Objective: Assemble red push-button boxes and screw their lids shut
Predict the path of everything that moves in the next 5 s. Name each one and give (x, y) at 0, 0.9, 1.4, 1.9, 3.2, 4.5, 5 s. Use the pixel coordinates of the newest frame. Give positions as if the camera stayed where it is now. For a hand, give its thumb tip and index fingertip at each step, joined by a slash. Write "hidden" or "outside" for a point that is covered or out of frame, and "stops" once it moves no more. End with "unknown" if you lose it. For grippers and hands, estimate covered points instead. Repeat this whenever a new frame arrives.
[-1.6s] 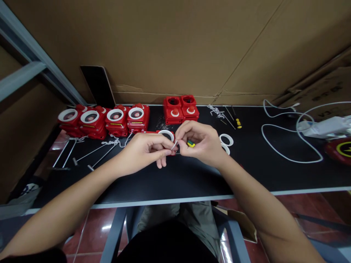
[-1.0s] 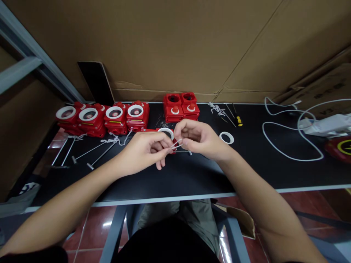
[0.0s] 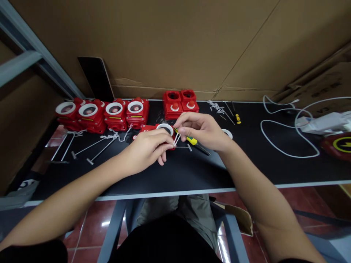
metal T-handle key: (184, 148) (161, 156) stops
white string: (177, 139) (171, 135) (168, 138) (169, 139) (172, 140) (171, 135) (170, 135)
left hand: (172, 145)/(173, 152) (172, 135)/(171, 137) (171, 141)/(167, 142) (174, 144)/(169, 143) (175, 145)/(170, 148) (172, 136)/(169, 138) (171, 136)/(172, 135)
right hand: (176, 133)/(174, 130) (173, 139)/(173, 143) (172, 144)/(171, 148) (171, 142)/(172, 144) (171, 143)/(179, 136) (170, 139)/(172, 140) (168, 138)/(172, 140)

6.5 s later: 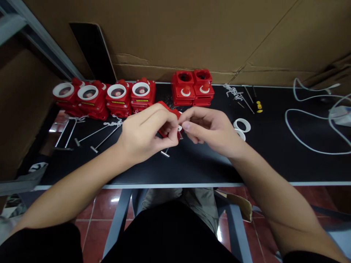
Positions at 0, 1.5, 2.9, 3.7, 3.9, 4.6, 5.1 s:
metal T-handle key: (167, 150) (169, 148) (170, 148) (170, 148) (170, 149) (183, 142) (176, 144)
white string: (179, 128) (176, 123) (179, 121) (175, 125) (176, 125) (196, 127) (183, 131)
left hand: (172, 125)/(175, 131) (174, 125)/(168, 126) (177, 125)/(177, 124) (170, 120)/(169, 125) (172, 123)/(171, 126) (166, 131)/(174, 114) (159, 129)/(169, 118)
right hand: (177, 130)/(178, 129) (176, 131)/(181, 136) (179, 128)/(183, 134) (174, 136)/(183, 139) (175, 135)/(182, 139) (192, 111)/(194, 114) (182, 135)/(180, 128)

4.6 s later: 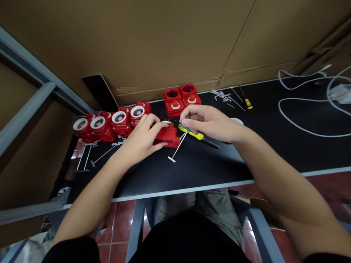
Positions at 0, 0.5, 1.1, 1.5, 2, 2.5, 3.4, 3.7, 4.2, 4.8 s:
red push-button box with white ring: (166, 135) (165, 135) (162, 135) (161, 140) (167, 145) (166, 140) (157, 120) (157, 118) (156, 113) (156, 113)
metal T-handle key: (177, 150) (176, 152) (177, 153) (177, 154) (182, 164) (182, 164) (164, 158) (164, 158) (138, 159) (138, 159)
white string: (184, 135) (179, 139) (180, 140) (189, 149) (202, 163) (202, 163) (162, 141) (163, 139) (155, 138) (146, 137)
left hand: (164, 142)/(168, 127) (159, 141)/(164, 131) (163, 151)/(165, 121) (156, 155)/(155, 134) (153, 148)/(164, 133) (163, 139)/(163, 131) (156, 122)/(157, 118) (153, 119)/(155, 118) (138, 114)/(146, 112) (120, 114)/(133, 116)
right hand: (178, 123)/(183, 124) (179, 143)/(177, 137) (180, 140)/(193, 140) (179, 143)/(195, 143) (178, 155)/(169, 138) (170, 151)/(176, 137) (171, 144)/(181, 146) (172, 147)/(183, 149) (167, 162)/(154, 157) (164, 160)/(151, 159)

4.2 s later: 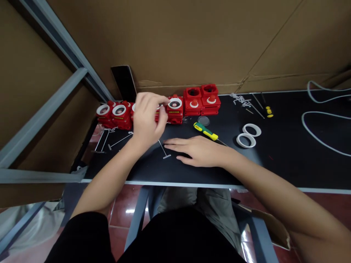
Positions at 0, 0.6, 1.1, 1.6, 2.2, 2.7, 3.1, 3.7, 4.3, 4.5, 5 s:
white string: (167, 128) (157, 124) stops
red box lid with button: (193, 98) (193, 98) (193, 98) (193, 98) (193, 98) (193, 97) (192, 96) (192, 97) (197, 104) (189, 134) (186, 144)
left hand: (161, 104)/(167, 103) (145, 102)/(157, 105) (144, 136)/(155, 129) (165, 130)/(167, 118) (178, 136)/(179, 133) (165, 132)/(164, 129) (174, 136)/(174, 131) (175, 133)/(176, 123) (171, 122)/(175, 122) (178, 126)/(180, 122) (178, 136)/(184, 130)
right hand: (179, 155)/(166, 149) (175, 153)/(162, 150) (178, 150)/(170, 149) (181, 133)/(181, 133) (221, 109)/(220, 113) (201, 112)/(194, 112) (194, 115)/(192, 117) (193, 112)/(189, 115) (196, 132)/(190, 128) (195, 160)/(185, 153) (198, 150)/(189, 149)

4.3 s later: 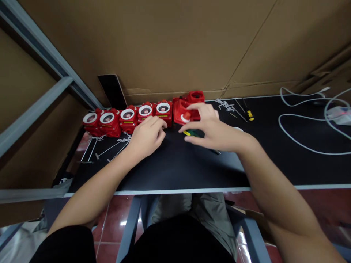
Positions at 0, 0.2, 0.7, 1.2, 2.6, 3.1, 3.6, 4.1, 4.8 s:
red box lid with button: (183, 112) (177, 141) (175, 151) (176, 150) (180, 148) stops
white plastic ring: (237, 130) (237, 130) (237, 130) (236, 133) (181, 138) stops
left hand: (160, 130)/(165, 129) (167, 133)/(169, 129) (168, 143)/(174, 137) (174, 165)/(174, 136) (179, 150)/(176, 137) (180, 149)/(176, 137) (176, 141)/(177, 132) (176, 142)/(178, 131) (180, 144)/(179, 132)
right hand: (185, 139)/(179, 135) (184, 167)/(175, 160) (186, 157)/(177, 156) (220, 132)/(238, 132) (180, 146)/(174, 136) (179, 147)/(175, 136) (180, 145)/(176, 134) (179, 148)/(177, 135) (185, 144)/(178, 133)

